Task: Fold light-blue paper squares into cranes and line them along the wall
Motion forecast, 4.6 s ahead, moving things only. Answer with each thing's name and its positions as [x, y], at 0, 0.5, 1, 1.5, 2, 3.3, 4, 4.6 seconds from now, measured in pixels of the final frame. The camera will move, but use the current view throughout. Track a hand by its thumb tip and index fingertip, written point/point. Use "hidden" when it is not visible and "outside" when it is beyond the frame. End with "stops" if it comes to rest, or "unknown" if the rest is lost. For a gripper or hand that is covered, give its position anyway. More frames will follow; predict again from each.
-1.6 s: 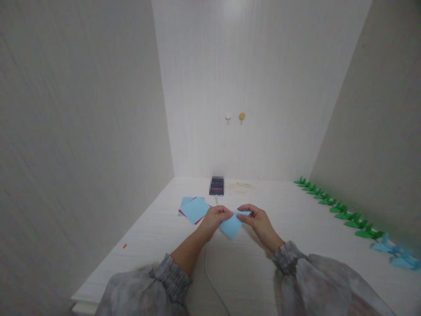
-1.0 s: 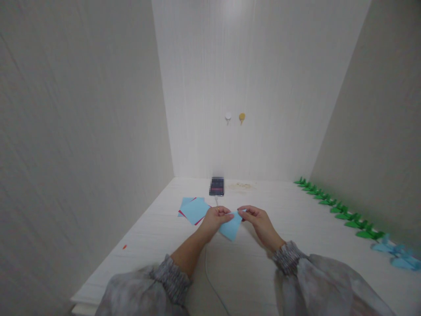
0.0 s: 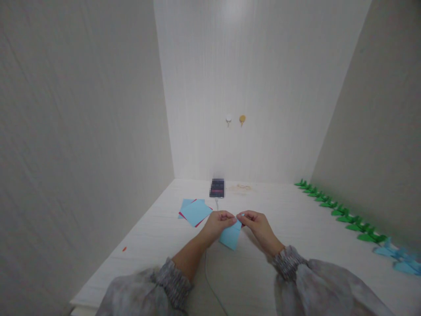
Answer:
light-blue origami paper: [231, 234] [231, 235] [231, 234] [229, 235] [229, 232] [239, 214] [238, 228] [236, 225]
left hand: [237, 220]/[236, 220] [237, 220]/[236, 222] [237, 221]/[237, 224] [236, 221]/[235, 225] [234, 221]/[233, 222] [232, 208]/[232, 217] [236, 221]/[232, 224] [233, 216]/[233, 222]
right hand: [240, 215]/[236, 217] [239, 216]/[237, 222] [242, 214]/[241, 225] [238, 218]/[236, 222] [244, 211]/[241, 214] [244, 220]/[236, 218] stops

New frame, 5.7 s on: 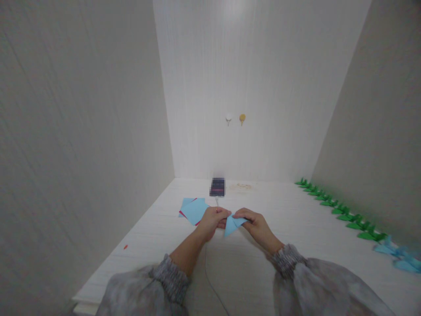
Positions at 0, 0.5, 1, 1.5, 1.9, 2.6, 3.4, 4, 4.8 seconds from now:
right hand: [239, 220]/[232, 218] [237, 216]/[233, 216] [236, 219]/[234, 223] [236, 220]/[235, 225] [236, 222]/[236, 226] [240, 219]/[240, 224] [236, 222]/[236, 226] [238, 219]/[238, 223] [235, 219]/[239, 224]

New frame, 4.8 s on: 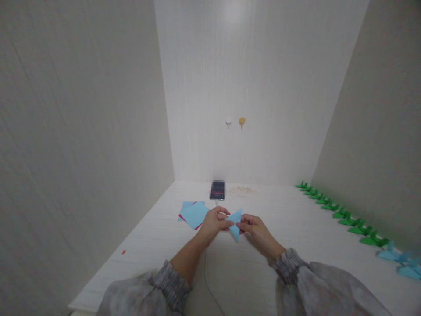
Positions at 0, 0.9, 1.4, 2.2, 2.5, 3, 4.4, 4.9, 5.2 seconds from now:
light-blue origami paper: [235, 225] [235, 226] [233, 216] [228, 214] [230, 217] [231, 212] [240, 223] stops
left hand: [234, 223]/[229, 215] [237, 232]/[230, 218] [234, 224]/[228, 214] [230, 221]/[220, 210] [233, 224]/[224, 218] [235, 214]/[234, 210] [241, 225]/[243, 217] [234, 218]/[238, 214] [236, 218]/[238, 212]
right hand: [236, 223]/[240, 227] [236, 222]/[238, 225] [237, 227]/[236, 228] [242, 217]/[244, 223] [238, 219]/[237, 221] [237, 224]/[237, 228] [239, 225]/[236, 222] [241, 219]/[236, 214] [239, 221]/[234, 211]

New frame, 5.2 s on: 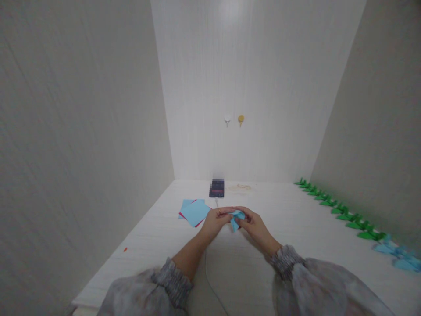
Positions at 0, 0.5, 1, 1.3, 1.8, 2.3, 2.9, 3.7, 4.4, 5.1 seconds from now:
light-blue origami paper: [237, 219] [236, 220] [235, 219] [240, 218] [240, 221] [236, 219] [236, 216] [237, 226] stops
left hand: [235, 216]/[237, 210] [231, 214]/[231, 212] [233, 218]/[227, 205] [232, 211]/[230, 209] [232, 213]/[235, 219] [231, 211]/[232, 213] [234, 215]/[231, 214] [235, 218]/[236, 218] [238, 220]/[235, 220] [237, 222]/[235, 223]
right hand: [237, 219]/[233, 210] [242, 217]/[234, 213] [240, 218]/[234, 212] [240, 218]/[235, 213] [241, 219]/[235, 214] [236, 216]/[236, 208] [237, 219]/[238, 210] [239, 216]/[235, 217] [239, 215]/[236, 218] [237, 217]/[236, 221]

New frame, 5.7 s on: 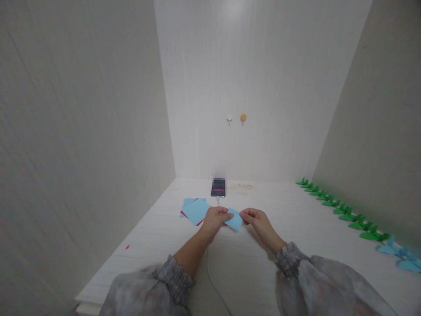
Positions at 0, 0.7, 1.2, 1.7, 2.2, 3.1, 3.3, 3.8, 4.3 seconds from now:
light-blue origami paper: [234, 220] [233, 221] [232, 213] [234, 212] [231, 211] [236, 211] [236, 212] [238, 213] [238, 216]
left hand: [235, 214]/[233, 216] [234, 210]/[231, 213] [229, 206]/[227, 209] [232, 213]/[229, 212] [232, 213]/[230, 213] [231, 211]/[229, 210] [232, 211]/[229, 210] [234, 214]/[231, 208] [235, 215]/[231, 208]
right hand: [241, 214]/[240, 218] [237, 216]/[237, 219] [238, 214]/[239, 221] [242, 213]/[241, 213] [237, 216]/[237, 210] [244, 209]/[242, 215] [242, 210]/[240, 214] [240, 214]/[238, 205] [239, 215]/[237, 204]

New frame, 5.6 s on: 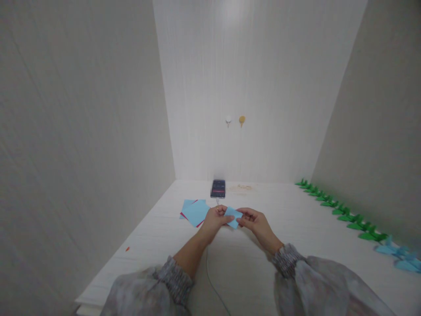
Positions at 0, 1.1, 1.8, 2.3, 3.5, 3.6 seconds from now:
right hand: [238, 220]/[236, 212] [243, 211]/[237, 210] [239, 214]/[240, 222] stops

